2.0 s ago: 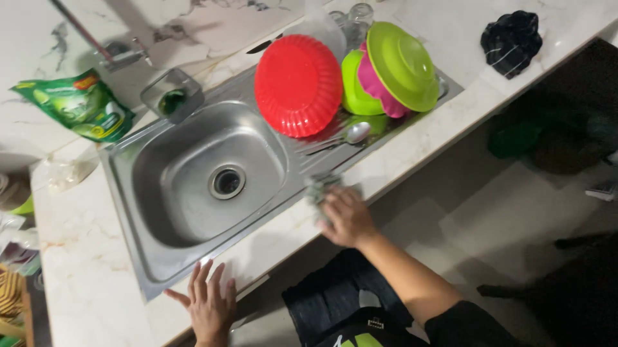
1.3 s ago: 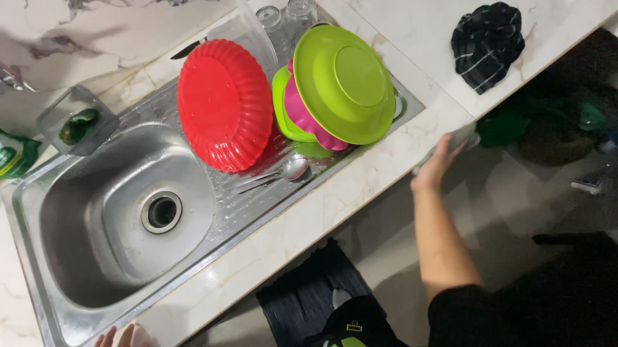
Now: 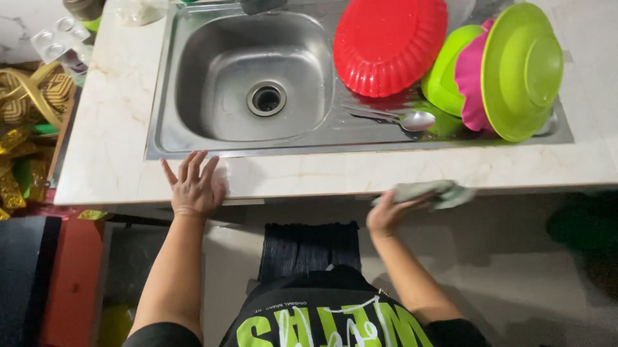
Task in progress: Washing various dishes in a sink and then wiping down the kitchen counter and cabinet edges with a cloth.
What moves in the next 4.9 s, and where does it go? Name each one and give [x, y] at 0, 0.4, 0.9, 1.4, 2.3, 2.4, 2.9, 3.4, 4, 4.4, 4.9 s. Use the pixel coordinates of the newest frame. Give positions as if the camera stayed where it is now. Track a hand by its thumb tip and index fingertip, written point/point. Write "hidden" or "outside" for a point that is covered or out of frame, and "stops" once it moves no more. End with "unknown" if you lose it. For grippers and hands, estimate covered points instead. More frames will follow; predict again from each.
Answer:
gray-green cleaning cloth: [433, 194] [393, 201] [268, 190] [138, 205] [166, 231] [148, 238] [202, 218] [192, 207] [216, 198] [230, 191] [243, 205]
left hand: [220, 180]/[216, 158] [216, 187]/[209, 163] [161, 205]/[146, 187] [75, 276]/[59, 266] [155, 275]/[160, 266] [163, 273]/[169, 265] [186, 250]/[191, 242] [184, 222]/[184, 217] [189, 231]/[188, 226] stops
right hand: [398, 188]/[438, 191] [372, 216]/[376, 200] [287, 210]/[272, 202] [159, 218]/[142, 209] [179, 238]/[168, 234] [159, 244]/[147, 237] [216, 221]/[214, 218] [205, 210]/[199, 207] [225, 207]/[220, 208] [244, 200]/[238, 196] [254, 204]/[246, 203]

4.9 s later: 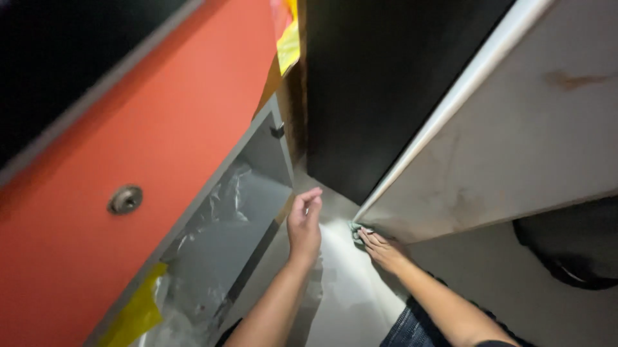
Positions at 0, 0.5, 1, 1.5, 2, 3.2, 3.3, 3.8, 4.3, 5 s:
gray-green cleaning cloth: [360, 234] [360, 195] [555, 128] [420, 169] [371, 226] [428, 181] [436, 146] [343, 227] [365, 195] [340, 214]
left hand: [316, 199]/[319, 194] [320, 188]/[324, 182] [317, 182]/[323, 176] [330, 184]/[337, 178] [322, 180]/[328, 174] [326, 179]/[334, 173] [322, 181]/[330, 175] [307, 178]/[314, 171] [301, 172]/[310, 167] [313, 178]/[323, 172]
right hand: [378, 248]/[368, 236] [381, 221]/[378, 210] [469, 171]/[483, 155] [448, 204]/[434, 192] [394, 237]/[388, 229] [430, 202]/[413, 177] [464, 191]/[454, 170] [357, 243]/[350, 232] [366, 226]/[361, 214] [363, 240]/[359, 231]

